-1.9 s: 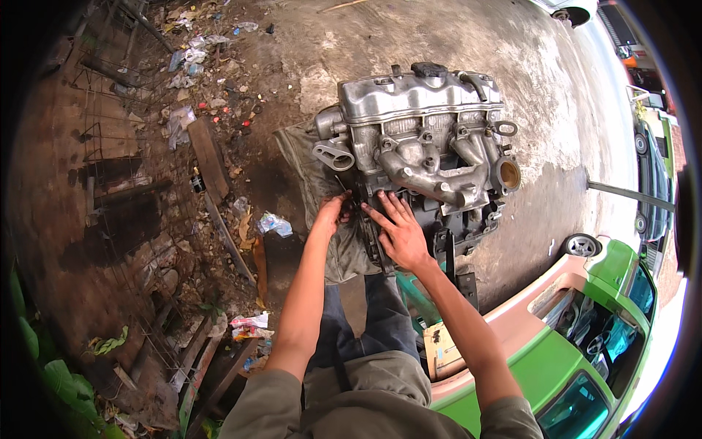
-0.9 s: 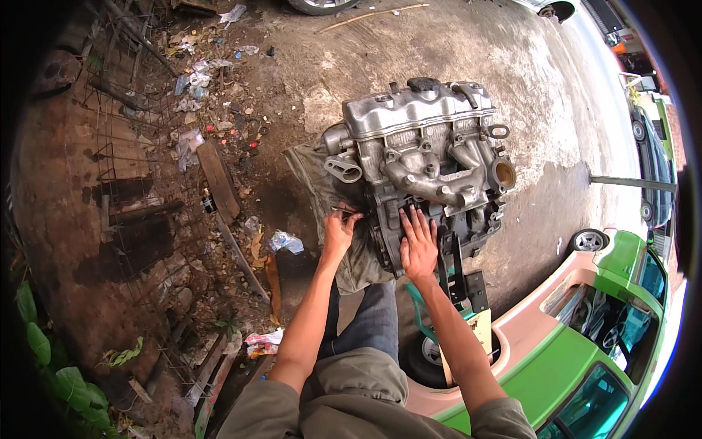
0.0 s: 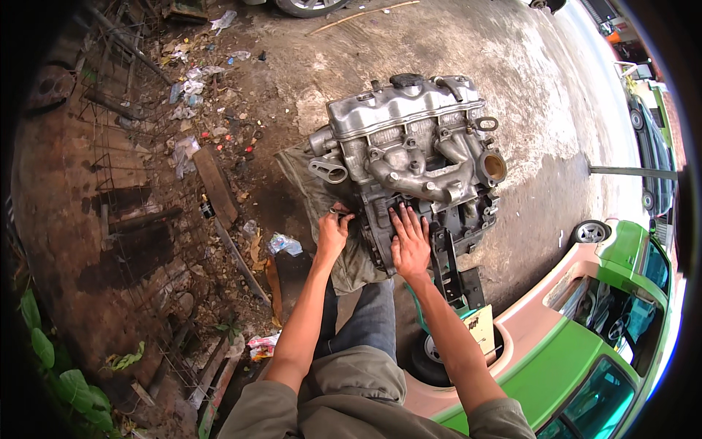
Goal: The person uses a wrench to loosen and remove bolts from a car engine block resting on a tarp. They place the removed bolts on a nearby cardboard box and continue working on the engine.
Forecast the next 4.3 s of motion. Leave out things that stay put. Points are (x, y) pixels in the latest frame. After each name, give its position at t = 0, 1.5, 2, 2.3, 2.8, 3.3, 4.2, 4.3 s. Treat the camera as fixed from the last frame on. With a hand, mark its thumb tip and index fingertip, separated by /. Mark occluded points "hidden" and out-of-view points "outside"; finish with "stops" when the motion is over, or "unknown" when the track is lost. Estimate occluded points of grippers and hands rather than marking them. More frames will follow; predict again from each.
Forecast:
metal combination wrench: (342, 213) (328, 201) (334, 220) (340, 219) (341, 207) (337, 207) (339, 215) (338, 215)
left hand: (345, 213)/(346, 212) (338, 201)/(334, 201) (342, 219)/(342, 216) (346, 217)/(345, 214) (342, 211)/(342, 202) (346, 210)/(346, 209) (345, 219)/(344, 217) (345, 218)/(344, 216)

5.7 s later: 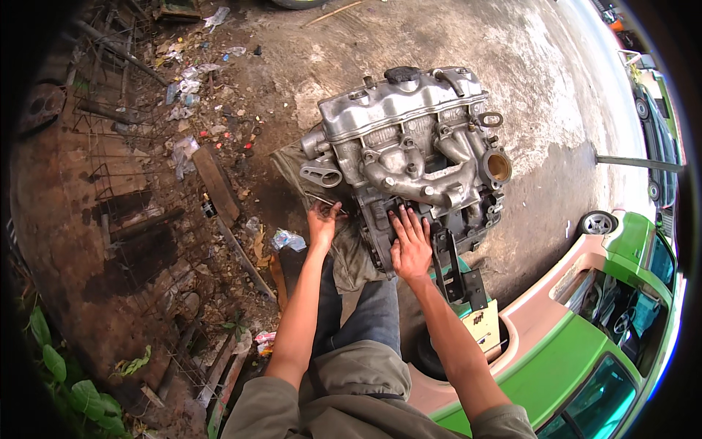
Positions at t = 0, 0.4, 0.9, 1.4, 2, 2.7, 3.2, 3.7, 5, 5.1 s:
metal combination wrench: (327, 203) (332, 217) (335, 216) (339, 213) (340, 220) (345, 225) (355, 222) (346, 202) (336, 222) (338, 223)
left hand: (339, 204)/(336, 204) (347, 215)/(343, 215) (344, 216)/(343, 214) (348, 212)/(344, 215) (346, 216)/(343, 218) (349, 221)/(347, 219) (364, 223)/(352, 216) (347, 211)/(345, 203) (346, 218)/(344, 216) (346, 218)/(344, 217)

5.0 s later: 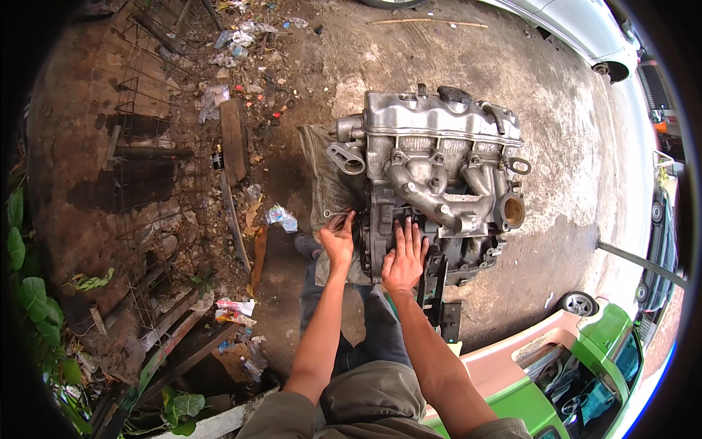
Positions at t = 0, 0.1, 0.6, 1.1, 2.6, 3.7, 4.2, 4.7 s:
metal combination wrench: (339, 214) (340, 215) (348, 213) (356, 202) (348, 224) (357, 211) (356, 190) (335, 196)
left hand: (350, 213)/(349, 211) (350, 214)/(348, 212) (354, 213)/(352, 214) (360, 204)/(353, 207) (349, 221)/(352, 214) (357, 218)/(358, 214) (356, 200)/(358, 201) (347, 207)/(348, 206)

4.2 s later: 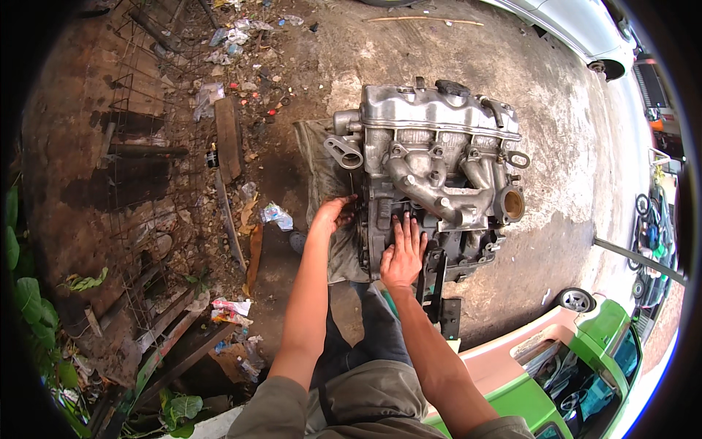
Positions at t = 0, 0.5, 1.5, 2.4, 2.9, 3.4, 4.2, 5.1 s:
metal combination wrench: (352, 187) (331, 193) (334, 205) (351, 215) (354, 218) (352, 194) (342, 225) (341, 184)
left hand: (353, 197)/(355, 198) (344, 203)/(344, 203) (336, 209)/(338, 211) (344, 228)/(348, 218) (349, 234)/(352, 224) (348, 182)/(347, 190) (343, 224)/(341, 225) (348, 187)/(343, 190)

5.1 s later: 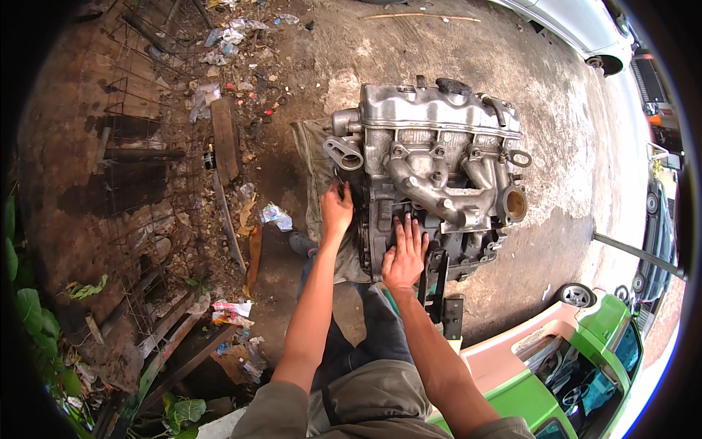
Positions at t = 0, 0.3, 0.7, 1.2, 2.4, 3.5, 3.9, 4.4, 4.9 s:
metal combination wrench: (340, 184) (339, 189) (339, 221) (344, 223) (350, 228) (332, 223) (343, 225) (349, 225) (347, 187)
left hand: (348, 187)/(343, 191) (342, 187)/(339, 194) (336, 218)/(338, 224) (345, 222)/(346, 227) (355, 231)/(351, 227) (332, 215)/(332, 216) (347, 224)/(345, 225) (352, 221)/(347, 221) (349, 187)/(345, 196)

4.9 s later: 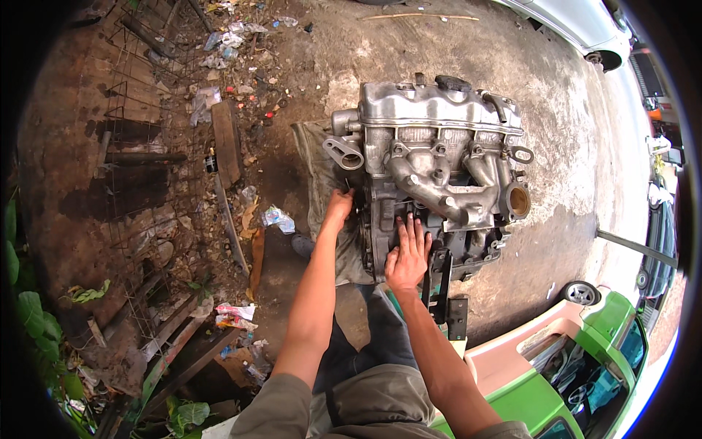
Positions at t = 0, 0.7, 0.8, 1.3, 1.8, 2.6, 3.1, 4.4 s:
metal combination wrench: (349, 188) (338, 227) (340, 228) (353, 228) (350, 228) (351, 225) (345, 225) (342, 226)
left hand: (351, 188)/(346, 197) (339, 221)/(340, 222) (344, 223)/(345, 224) (355, 230)/(352, 224) (350, 227)/(349, 224) (352, 231)/(349, 226) (351, 222)/(348, 220) (346, 222)/(345, 222)

